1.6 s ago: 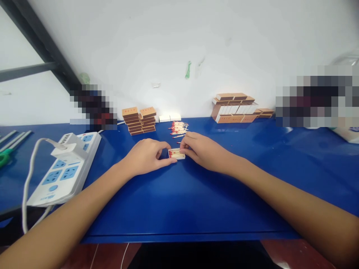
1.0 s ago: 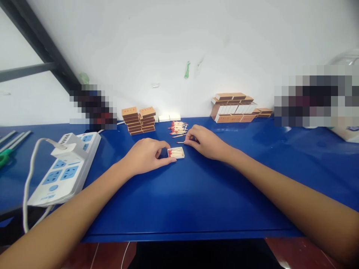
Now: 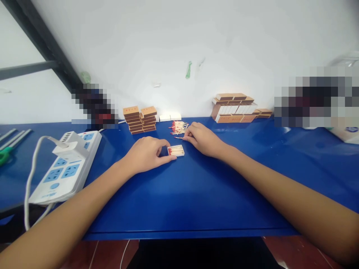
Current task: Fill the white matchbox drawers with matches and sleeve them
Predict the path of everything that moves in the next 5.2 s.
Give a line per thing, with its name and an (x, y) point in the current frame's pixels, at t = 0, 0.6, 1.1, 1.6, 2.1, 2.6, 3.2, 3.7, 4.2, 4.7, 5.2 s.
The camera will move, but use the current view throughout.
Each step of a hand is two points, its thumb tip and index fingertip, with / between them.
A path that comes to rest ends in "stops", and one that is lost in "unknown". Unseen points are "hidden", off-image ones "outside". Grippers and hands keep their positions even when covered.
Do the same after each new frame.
white matchbox drawer: (176, 151) (176, 152) (177, 152) (175, 149) (185, 146) (183, 133) (187, 136) hidden hidden hidden hidden
brown matchbox sleeve: (264, 111) (264, 111) (264, 111) (264, 111) (270, 106) (227, 106) (202, 127) (191, 139) (179, 122) (132, 108) (130, 110)
red-tipped match: (179, 137) (176, 146) hidden hidden hidden hidden hidden hidden hidden hidden hidden
left hand: (175, 158)/(169, 150) (175, 158)/(169, 151) (176, 158)/(171, 152) (174, 155)/(170, 149) (185, 152)/(178, 146) (183, 139)/(176, 134) (187, 142)/(180, 133) (196, 152)/(189, 134) (178, 130)/(172, 119) (143, 106)/(138, 102) (179, 140)/(168, 145)
right hand: (184, 137)/(187, 139) (182, 146)/(184, 150) (179, 147)/(181, 152) (276, 101)/(274, 104) (262, 105)/(261, 108) (229, 101)/(228, 110) (205, 122)/(201, 122) (196, 136)/(182, 134) (199, 135)/(196, 125) (199, 135)/(198, 138) (199, 134)/(200, 138)

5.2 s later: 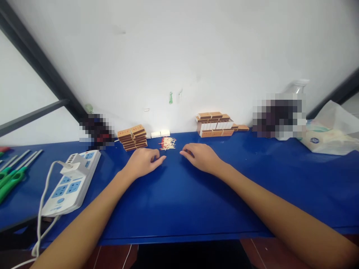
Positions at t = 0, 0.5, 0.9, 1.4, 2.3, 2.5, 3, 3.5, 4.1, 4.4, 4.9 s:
white matchbox drawer: (165, 133) (162, 134) (162, 159) (166, 160) stops
bunch of red-tipped matches: hidden hidden hidden hidden (167, 147) (168, 147) (167, 147) (168, 149) (171, 151) (167, 157) (166, 160)
left hand: (164, 158)/(156, 163) (163, 159)/(155, 165) (167, 164)/(162, 156) (167, 165)/(164, 161) stops
right hand: (182, 152)/(184, 155) (165, 135)/(166, 135) (168, 159)/(167, 162) (167, 150)/(166, 150) (171, 151)/(174, 152) (173, 148)/(174, 149) (170, 149)/(172, 149) (170, 150)/(173, 150) (172, 149)/(175, 151) (171, 157)/(172, 159) (174, 157)/(175, 157)

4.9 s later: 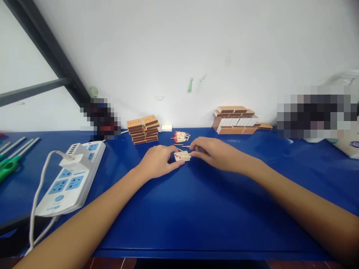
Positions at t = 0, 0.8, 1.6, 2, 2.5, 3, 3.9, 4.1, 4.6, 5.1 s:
left hand: (184, 161)/(178, 156) (186, 164)/(181, 158) (186, 165)/(181, 159) (186, 165)/(181, 159) (186, 164)/(180, 159) (186, 163)/(179, 159) (185, 163)/(179, 158) (186, 166)/(181, 161) (187, 166)/(188, 156) (188, 166)/(187, 157)
right hand: (192, 152)/(192, 152) (192, 155)/(189, 158) (191, 153)/(193, 155) (189, 155)/(191, 158) (193, 144)/(195, 146) (187, 147)/(188, 149) (184, 149)/(186, 147) (185, 145)/(189, 149) (184, 152)/(189, 161) (188, 156)/(188, 159)

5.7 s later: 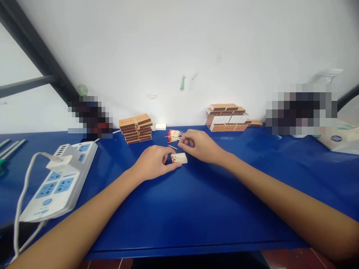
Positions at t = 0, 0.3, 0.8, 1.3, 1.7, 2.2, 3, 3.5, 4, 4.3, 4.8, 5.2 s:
bunch of red-tipped matches: hidden hidden hidden (176, 137) (171, 137) (176, 141) (191, 148) (190, 148) (192, 145) (184, 155) (182, 158) (182, 158)
right hand: (180, 146)/(181, 148) (178, 145)/(180, 148) (182, 153)/(183, 155) (180, 145)/(180, 146) (169, 140)/(169, 139) (176, 143)/(176, 143) (197, 152)/(196, 147) (190, 147)/(193, 149) (196, 144)/(197, 147) (187, 154)/(186, 157) (188, 159)/(186, 157) (191, 160)/(191, 160)

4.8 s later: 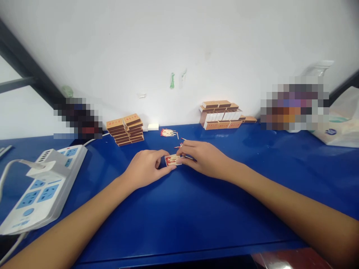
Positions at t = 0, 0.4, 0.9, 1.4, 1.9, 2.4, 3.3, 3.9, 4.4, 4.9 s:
right hand: (179, 160)/(178, 158) (183, 161)/(183, 161) (180, 161)/(180, 163) (175, 162)/(180, 164) (178, 162)/(176, 165) (188, 156)/(193, 157) (186, 151)/(189, 152) (185, 152)/(189, 152) (186, 153)/(190, 155) (189, 150)/(192, 153)

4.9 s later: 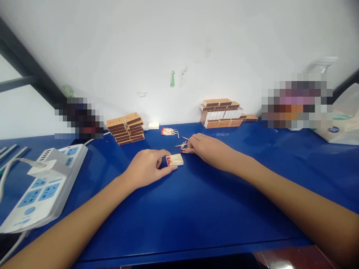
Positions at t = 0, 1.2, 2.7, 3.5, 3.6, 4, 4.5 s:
few red-tipped matches: (185, 151) (175, 159) (175, 159) hidden hidden hidden hidden
right hand: (189, 149)/(192, 151) (177, 161)/(179, 163) (182, 157)/(184, 159) (189, 151)/(193, 153) (190, 151)/(194, 153) (191, 150)/(195, 152) (187, 148)/(190, 151)

